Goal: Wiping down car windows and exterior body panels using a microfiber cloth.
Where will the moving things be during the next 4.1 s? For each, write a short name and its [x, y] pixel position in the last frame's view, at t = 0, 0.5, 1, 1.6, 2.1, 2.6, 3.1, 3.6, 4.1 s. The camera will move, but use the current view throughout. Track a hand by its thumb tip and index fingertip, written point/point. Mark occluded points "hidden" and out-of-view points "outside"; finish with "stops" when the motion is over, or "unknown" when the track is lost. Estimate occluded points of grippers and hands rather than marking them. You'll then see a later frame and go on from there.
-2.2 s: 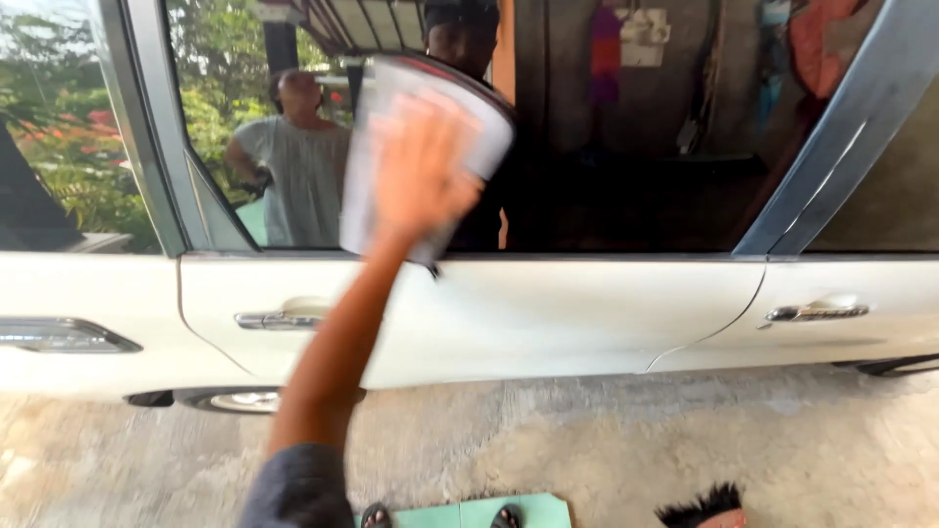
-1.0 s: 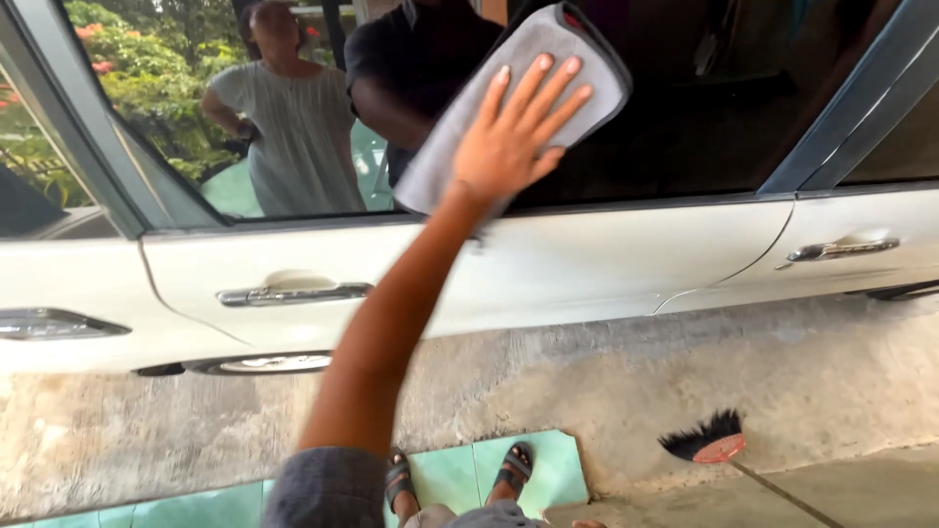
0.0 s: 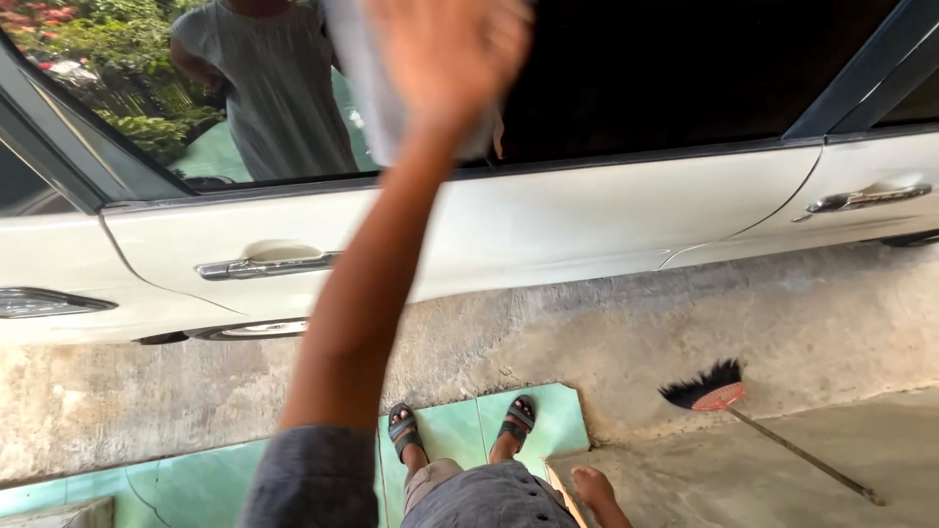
gray microfiber cloth: [387, 55] [339, 56] [552, 70] [493, 59] [246, 15] [425, 62] [419, 94] [581, 85] [687, 147]

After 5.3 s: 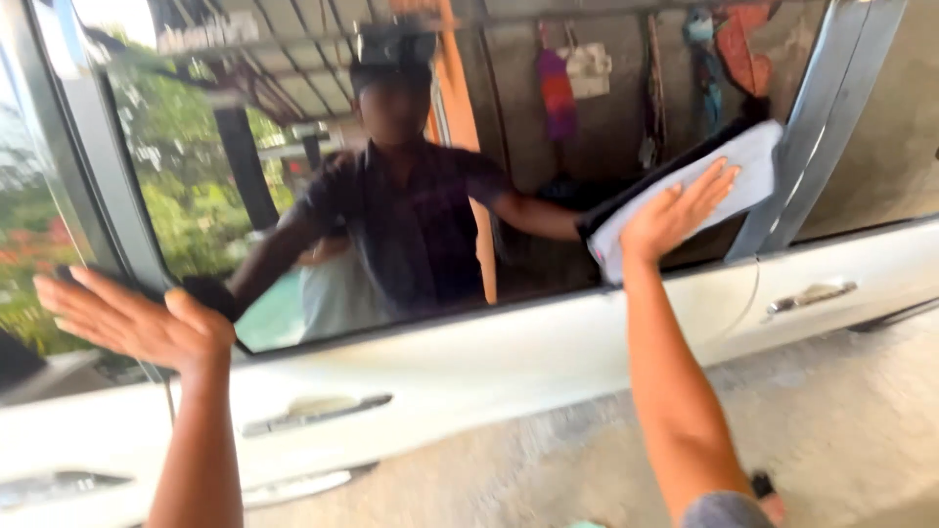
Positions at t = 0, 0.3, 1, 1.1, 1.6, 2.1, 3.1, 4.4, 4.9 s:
gray microfiber cloth: [687, 199] [491, 188] [647, 199] [652, 226] [320, 278] [696, 188] [698, 160] [524, 236] [664, 275]
left hand: [171, 300]/[84, 275] [163, 293]/[80, 272] [205, 301]/[133, 281] [229, 301]/[152, 282] [258, 314]/[184, 292] [242, 308]/[167, 286] [246, 312]/[169, 289] [258, 292]/[187, 267] unknown
right hand: [674, 185]/[712, 161] [463, 206]/[478, 159] [620, 199]/[658, 158] [643, 203]/[687, 179] [310, 307]/[272, 274] [657, 177]/[701, 132] [650, 159]/[696, 101] [504, 245]/[535, 219] [657, 253]/[695, 238]

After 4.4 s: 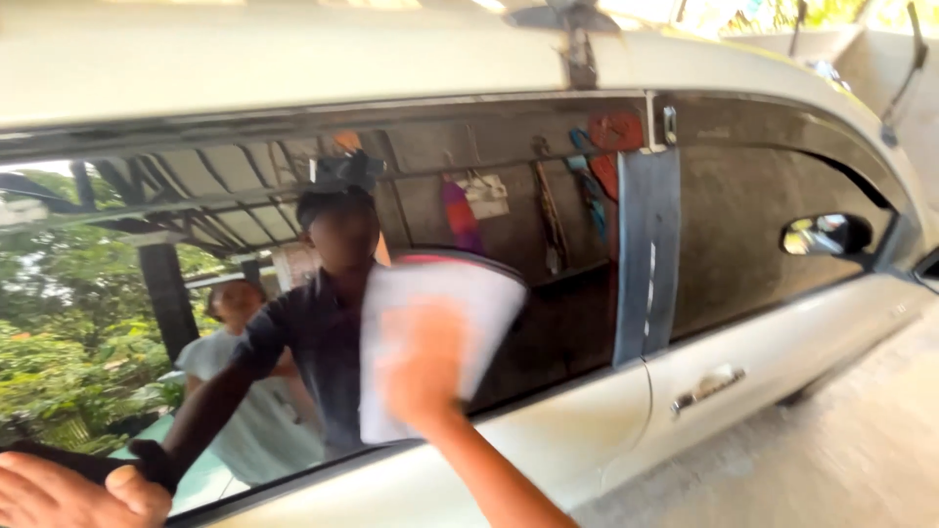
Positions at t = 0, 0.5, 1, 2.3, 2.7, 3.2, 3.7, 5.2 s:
gray microfiber cloth: [434, 345] [572, 360] [559, 377] [492, 382] [478, 418] [452, 421] [447, 427] [438, 431]
right hand: [416, 357]/[443, 327] [561, 340]/[589, 322] [544, 360]/[574, 346] [450, 382]/[499, 330] [411, 439]/[446, 375] [389, 430]/[431, 367] [395, 424]/[437, 370] [387, 425]/[436, 371]

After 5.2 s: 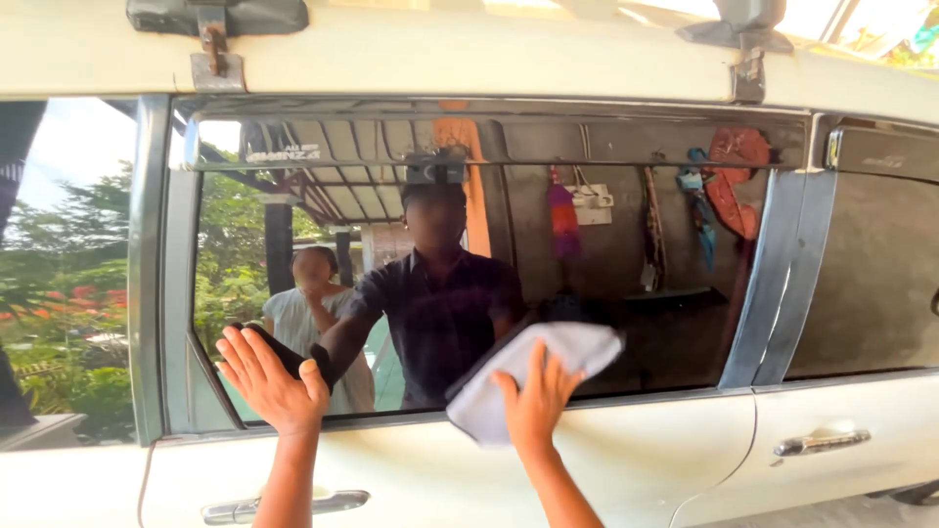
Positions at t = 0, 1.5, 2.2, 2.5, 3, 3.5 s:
gray microfiber cloth: [531, 380] [479, 322] [397, 283] [384, 348] [372, 266] [357, 262]
left hand: [303, 357]/[244, 328] [315, 360]/[253, 335] [315, 367]/[260, 338] [249, 359]/[239, 326] [192, 327]/[168, 281] [188, 342]/[157, 277]
right hand: [490, 363]/[540, 331] [432, 321]/[472, 279] [343, 277]/[394, 225] [337, 347]/[378, 296] [329, 254]/[380, 209] [300, 249]/[359, 200]

